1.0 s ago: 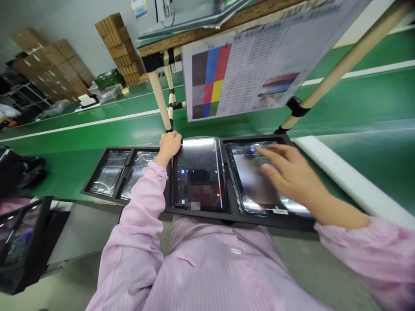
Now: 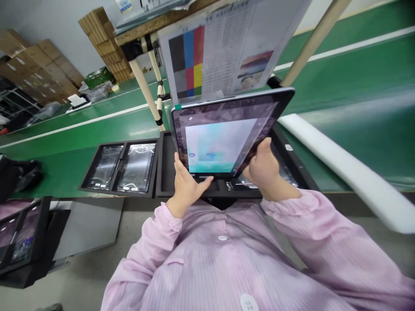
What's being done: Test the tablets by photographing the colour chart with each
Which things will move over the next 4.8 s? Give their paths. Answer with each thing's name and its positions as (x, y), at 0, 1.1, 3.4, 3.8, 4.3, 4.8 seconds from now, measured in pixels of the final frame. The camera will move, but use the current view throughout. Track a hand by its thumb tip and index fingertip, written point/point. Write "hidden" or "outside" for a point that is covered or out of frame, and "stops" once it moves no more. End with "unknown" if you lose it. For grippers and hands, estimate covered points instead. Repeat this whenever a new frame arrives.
left hand: (212, 177)/(172, 154) (211, 176)/(176, 156) (209, 176)/(175, 156) (209, 176)/(175, 156) (212, 177)/(175, 157) (187, 169)/(178, 151)
right hand: (263, 135)/(229, 135) (271, 139)/(235, 142) unknown

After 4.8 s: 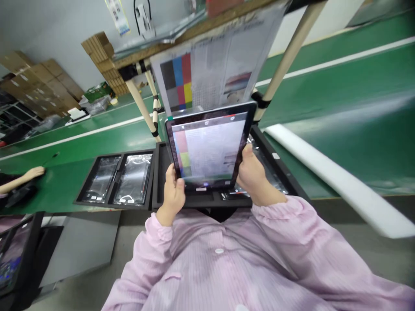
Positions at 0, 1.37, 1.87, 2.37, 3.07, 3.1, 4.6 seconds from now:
black tablet with protective film: (209, 149) (185, 167) (172, 177) stops
black tablet with protective film: (268, 173) (268, 173) (255, 152) (234, 119) (213, 125) stops
left hand: (181, 178)/(172, 161) (163, 163)/(164, 161) (167, 176)/(167, 167) (218, 177)/(183, 152) (208, 172)/(170, 158) stops
right hand: (246, 140)/(220, 145) (263, 162)/(266, 166) unknown

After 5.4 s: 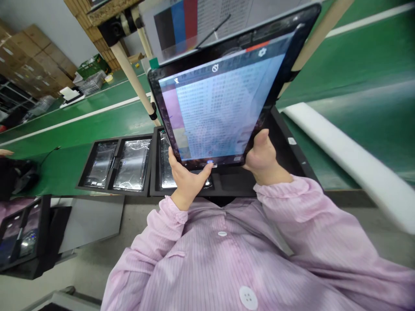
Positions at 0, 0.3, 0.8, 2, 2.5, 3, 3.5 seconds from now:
black tablet with protective film: (220, 105) (210, 102) (209, 101) (213, 105) stops

